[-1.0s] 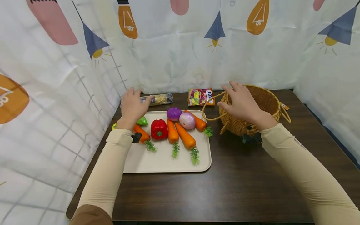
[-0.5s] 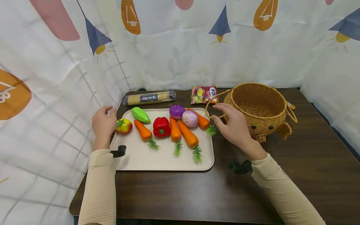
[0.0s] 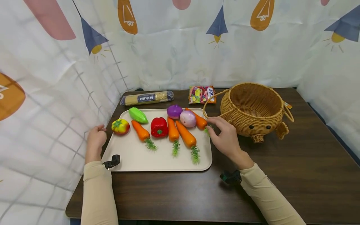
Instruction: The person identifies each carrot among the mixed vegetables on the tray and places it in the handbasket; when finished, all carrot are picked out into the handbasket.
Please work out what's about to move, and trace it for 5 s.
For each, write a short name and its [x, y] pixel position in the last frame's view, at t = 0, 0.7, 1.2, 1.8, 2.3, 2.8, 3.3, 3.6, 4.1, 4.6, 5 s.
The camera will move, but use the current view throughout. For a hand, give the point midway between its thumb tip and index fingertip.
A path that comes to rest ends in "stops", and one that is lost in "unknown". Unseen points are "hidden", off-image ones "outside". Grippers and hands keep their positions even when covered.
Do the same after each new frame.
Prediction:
left hand: [94, 130] [104, 134] stops
right hand: [202, 125] [197, 127] [195, 125] [196, 124] [197, 123] [197, 122] [197, 127] [199, 128] [201, 128] [203, 125] [202, 121]

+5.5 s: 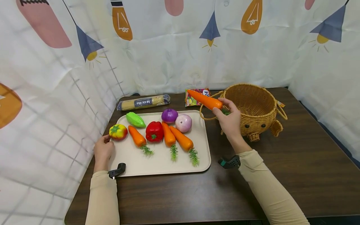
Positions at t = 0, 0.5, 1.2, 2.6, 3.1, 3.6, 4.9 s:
orange carrot with green top: [208, 101] [226, 92] [250, 91] hidden hidden hidden hidden
right hand: [211, 103] [233, 92] [256, 92] [254, 90] [230, 94] [208, 104] [187, 127]

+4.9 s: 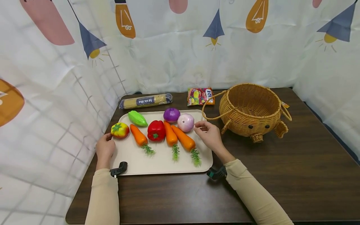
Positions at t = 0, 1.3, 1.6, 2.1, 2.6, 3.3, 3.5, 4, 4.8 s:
orange carrot with green top: [185, 139] [184, 139] [186, 136] [189, 129] [191, 126] [211, 112] [220, 104] [247, 95] [256, 93]
right hand: [190, 127] [182, 143] [186, 139] [192, 131] [196, 127] [218, 112] [229, 104] [254, 95] [262, 91]

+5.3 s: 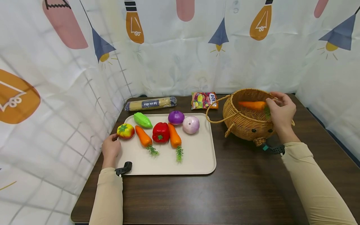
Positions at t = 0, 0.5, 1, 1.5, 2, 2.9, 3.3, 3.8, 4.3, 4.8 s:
orange carrot with green top: [254, 105] [255, 113] stops
right hand: [267, 95] [266, 96] [242, 100] [210, 116] [188, 131] [167, 137] [165, 137] [167, 137] [169, 139] [172, 135]

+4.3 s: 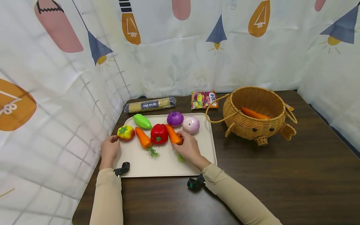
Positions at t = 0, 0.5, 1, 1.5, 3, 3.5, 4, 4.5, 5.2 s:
orange carrot with green top: [173, 136] [176, 134] [178, 126] [183, 118] [238, 96] [252, 93] [259, 95] [255, 101] hidden
right hand: [168, 140] [172, 137] [176, 127] [186, 118] [244, 96] [257, 93] [266, 94] [266, 94] [258, 96]

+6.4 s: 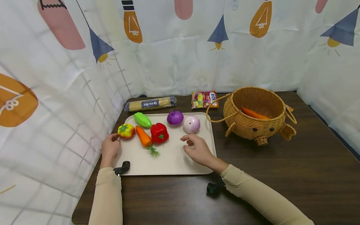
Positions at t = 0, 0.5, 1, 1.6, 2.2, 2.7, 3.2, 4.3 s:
orange carrot with green top: [144, 137] [144, 137] [144, 137] [143, 136] [143, 136] [144, 136] [145, 137] [160, 132]
right hand: [177, 144] [167, 141] [150, 143] [140, 142] [136, 140] [138, 142] [141, 141] [160, 134]

